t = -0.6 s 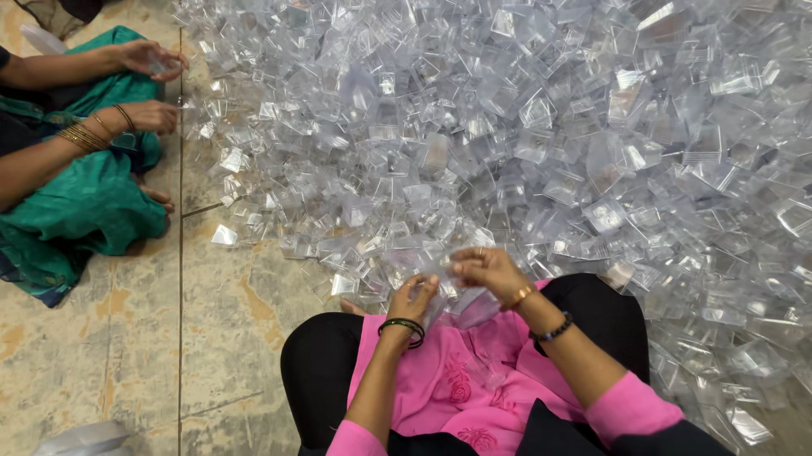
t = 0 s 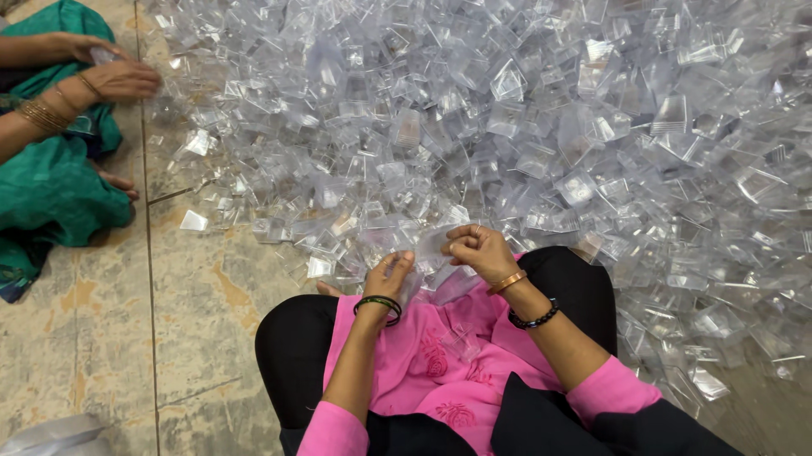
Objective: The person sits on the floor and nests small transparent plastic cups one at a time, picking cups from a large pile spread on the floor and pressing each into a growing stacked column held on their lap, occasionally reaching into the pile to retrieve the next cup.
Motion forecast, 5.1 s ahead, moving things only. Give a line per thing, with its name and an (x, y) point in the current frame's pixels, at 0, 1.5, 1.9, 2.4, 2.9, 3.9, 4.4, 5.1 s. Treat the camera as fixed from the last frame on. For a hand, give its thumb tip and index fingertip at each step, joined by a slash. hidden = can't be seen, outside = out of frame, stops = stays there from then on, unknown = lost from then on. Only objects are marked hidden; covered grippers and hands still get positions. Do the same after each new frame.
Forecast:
stack of nested clear plastic cups: (407, 285) (413, 297) (399, 296) (393, 298) (406, 291) (419, 326) (397, 338) (389, 325)
left hand: (409, 257)/(412, 259) (398, 264)/(412, 265) (390, 262)/(392, 261) (392, 266)/(387, 262) (423, 300)/(402, 265) (438, 327)/(421, 294) (380, 305)/(396, 288) (372, 294)/(390, 283)
right hand: (454, 246)/(450, 236) (414, 241)/(405, 246) (419, 181)/(418, 173) (442, 206)/(441, 204) (448, 285)/(431, 275) (466, 315)/(449, 306) (465, 311)/(454, 309) (398, 253)/(414, 235)

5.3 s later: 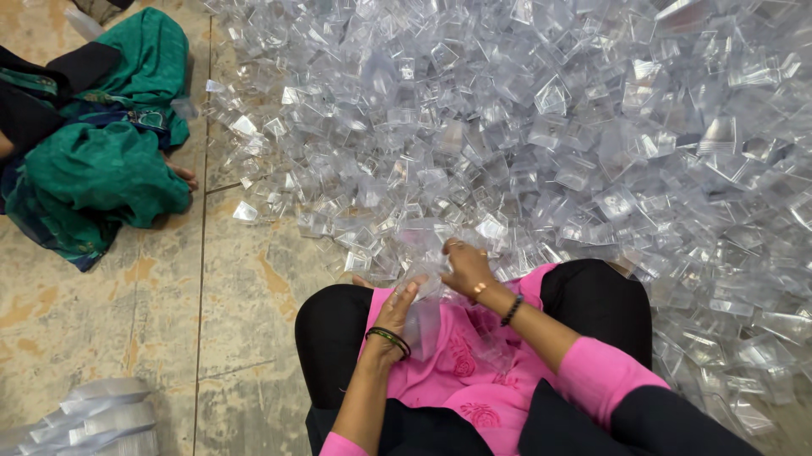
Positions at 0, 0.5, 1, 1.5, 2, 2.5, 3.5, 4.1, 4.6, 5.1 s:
stack of nested clear plastic cups: (424, 319) (447, 330) (405, 320) (440, 317) (448, 319) (442, 311) (423, 276) (420, 275) (438, 289) (458, 265)
small clear plastic cup: (434, 262) (456, 291) hidden hidden hidden hidden hidden hidden hidden hidden
left hand: (413, 286)/(424, 280) (446, 305)/(452, 298) (385, 284)/(404, 278) (433, 284)/(438, 280) (446, 284)/(426, 287) (426, 273)/(441, 271) (411, 250)/(414, 253) (404, 245)/(409, 245) (437, 256)/(430, 259) (463, 282)/(437, 255)
right hand: (441, 268)/(449, 245) (475, 280)/(470, 274) (410, 227)/(395, 215) (473, 243)/(470, 237) (475, 268)/(471, 256) (468, 265)/(456, 261) (438, 179)/(438, 172) (437, 181)/(448, 164) (469, 226)/(465, 221) (483, 278)/(480, 263)

